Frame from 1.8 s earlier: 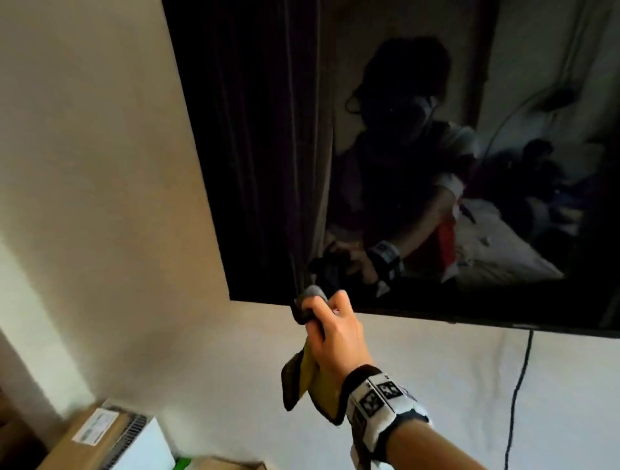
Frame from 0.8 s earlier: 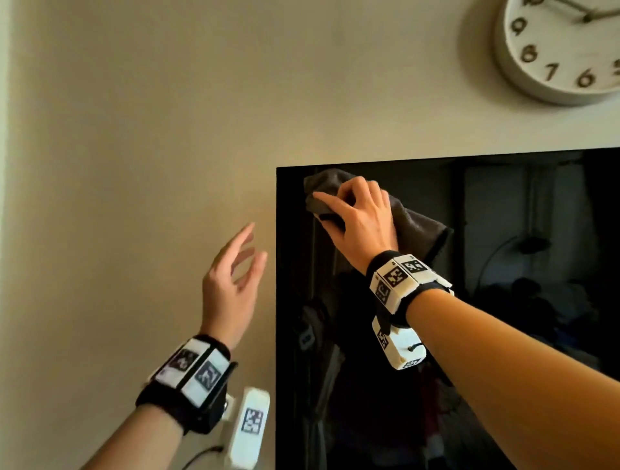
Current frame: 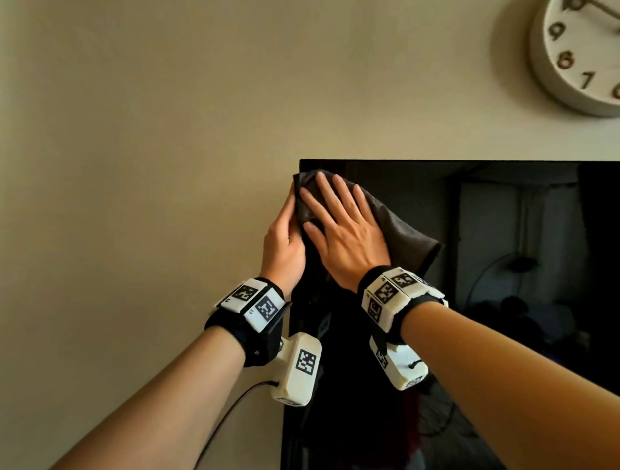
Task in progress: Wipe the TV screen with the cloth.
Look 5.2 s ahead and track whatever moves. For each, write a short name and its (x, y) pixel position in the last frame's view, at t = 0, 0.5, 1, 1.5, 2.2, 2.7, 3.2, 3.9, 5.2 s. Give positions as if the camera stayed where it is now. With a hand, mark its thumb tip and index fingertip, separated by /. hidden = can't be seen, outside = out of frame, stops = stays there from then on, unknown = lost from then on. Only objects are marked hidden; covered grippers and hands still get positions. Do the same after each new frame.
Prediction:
grey and yellow cleaning cloth: (386, 225) (435, 223) (486, 221) (598, 225) outside outside outside outside outside
left hand: (297, 215)/(293, 185) (339, 211)/(322, 173) (385, 226)/(341, 181) (478, 259)/(409, 182) (618, 277)/(543, 175) (612, 281)/(543, 182) (612, 283)/(543, 183) (596, 284)/(547, 183) outside
right hand: (315, 213)/(316, 179) (358, 197)/(366, 162) (407, 197)/(416, 158) (516, 196)/(534, 157) (590, 198)/(610, 155) outside outside outside outside

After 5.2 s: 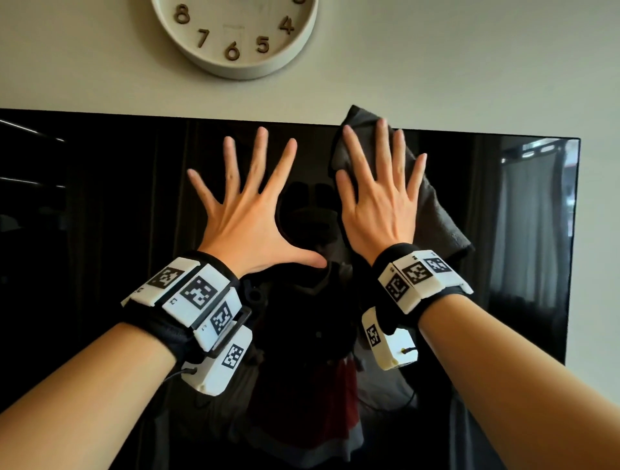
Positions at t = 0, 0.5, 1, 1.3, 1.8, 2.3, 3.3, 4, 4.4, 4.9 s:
grey and yellow cleaning cloth: (423, 194) (489, 198) (561, 215) (568, 215) (574, 278) (571, 309) (514, 337) (420, 318) (398, 325) (305, 310)
left hand: (330, 264)/(291, 139) (398, 277)/(368, 156) (407, 280)/(374, 156) (431, 290)/(414, 163) (462, 313)/(446, 189) (466, 344)/(467, 225) (387, 359)/(381, 240) (322, 344)/(311, 229) (291, 344)/(288, 233) (158, 340)/(146, 237)
right hand: (342, 173)/(351, 130) (417, 172)/(432, 129) (484, 172)/(506, 135) (496, 171)/(519, 134) (502, 230)/(527, 196) (502, 263)/(524, 231) (450, 290)/(472, 256) (358, 275)/(377, 240) (345, 275)/(368, 242) (258, 256)/(283, 224)

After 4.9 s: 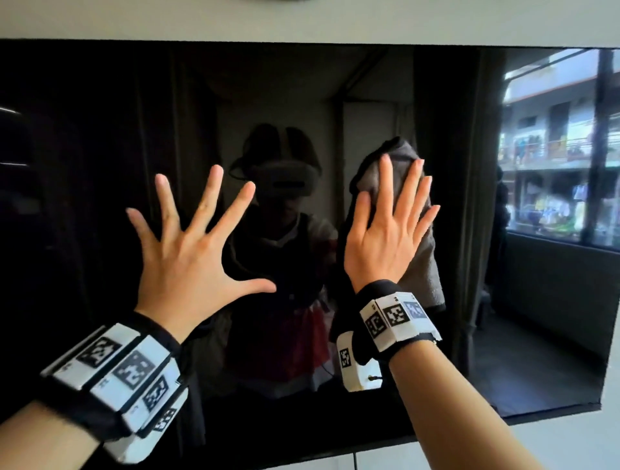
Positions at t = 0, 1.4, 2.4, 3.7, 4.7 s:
grey and yellow cleaning cloth: (421, 242) (250, 258) (74, 263) (1, 303) (28, 368)
left hand: (276, 288)/(245, 186) (125, 305)/(71, 194) outside outside outside
right hand: (362, 196)/(386, 160) (191, 205)/(212, 167) outside outside outside

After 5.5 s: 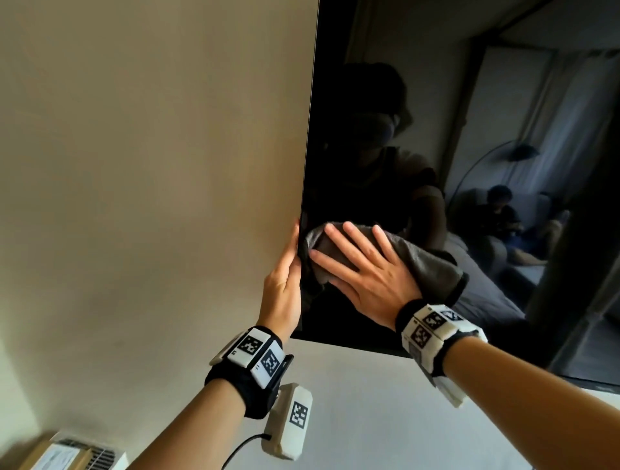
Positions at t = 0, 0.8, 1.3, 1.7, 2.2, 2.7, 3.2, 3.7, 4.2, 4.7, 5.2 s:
grey and yellow cleaning cloth: (412, 264) (489, 243) (538, 248) (569, 246) outside outside outside outside outside outside outside
left hand: (297, 255)/(299, 221) (418, 305)/(324, 235) (453, 325)/(379, 239) (480, 315)/(396, 235) (567, 308)/(469, 218) (568, 303)/(464, 220) (559, 306)/(474, 219) (593, 313)/(508, 223) (602, 312)/(509, 224) outside outside
right hand: (331, 271)/(315, 243) (399, 252)/(385, 221) (438, 247)/(433, 213) (469, 247)/(461, 214) (537, 223)/(543, 183) (572, 244)/(577, 205) (573, 238)/(577, 199) (599, 260)/(604, 224) outside outside outside

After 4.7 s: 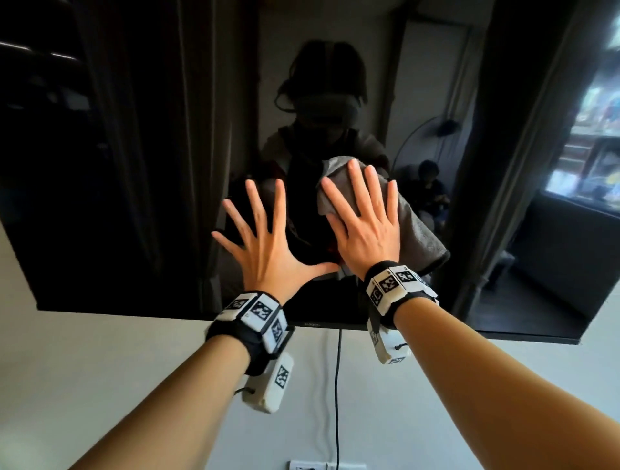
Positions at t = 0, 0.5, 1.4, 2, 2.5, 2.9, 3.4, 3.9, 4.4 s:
grey and yellow cleaning cloth: (407, 221) (474, 224) (535, 235) (579, 253) (601, 257) outside outside outside outside
left hand: (343, 263)/(274, 181) (348, 261)/(279, 185) (444, 271)/(403, 180) (445, 271)/(403, 182) (449, 275)/(416, 186) (523, 285)/(504, 192) (523, 286)/(507, 196) (540, 301)/(536, 217) (541, 300)/(536, 217)
right hand: (335, 208)/(335, 174) (396, 204)/(398, 172) (459, 224)/(466, 188) (492, 236)/(502, 204) (516, 239)/(527, 208) (570, 234)/(580, 203) (593, 241)/(607, 214) (603, 255)/(609, 227) (596, 262)/(618, 238)

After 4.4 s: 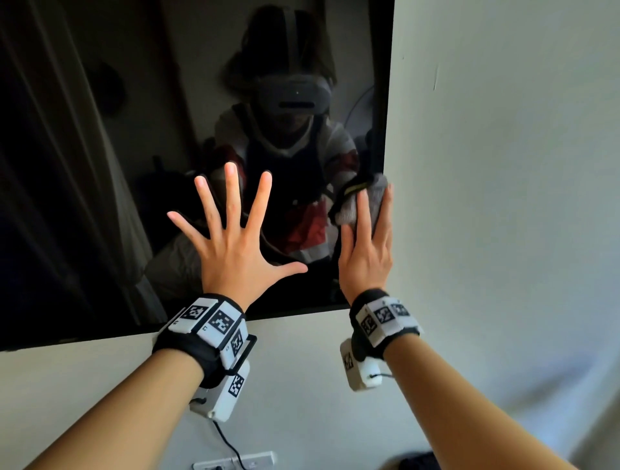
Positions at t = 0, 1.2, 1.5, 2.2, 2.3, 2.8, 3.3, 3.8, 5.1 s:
grey and yellow cleaning cloth: (371, 215) (334, 303) (310, 301) (283, 305) (284, 299) (187, 293) (177, 289) (45, 310) outside
left hand: (308, 267)/(262, 176) (225, 311)/(206, 228) (224, 308)/(203, 228) (198, 321)/(178, 237) (177, 320)/(152, 236) (106, 311)/(61, 231) (98, 313)/(52, 231) outside outside
right hand: (346, 216)/(361, 185) (299, 277)/(312, 253) (282, 275)/(296, 249) (256, 274)/(278, 249) (261, 268)/(288, 243) (141, 267)/(146, 236) (127, 259)/(135, 227) outside outside

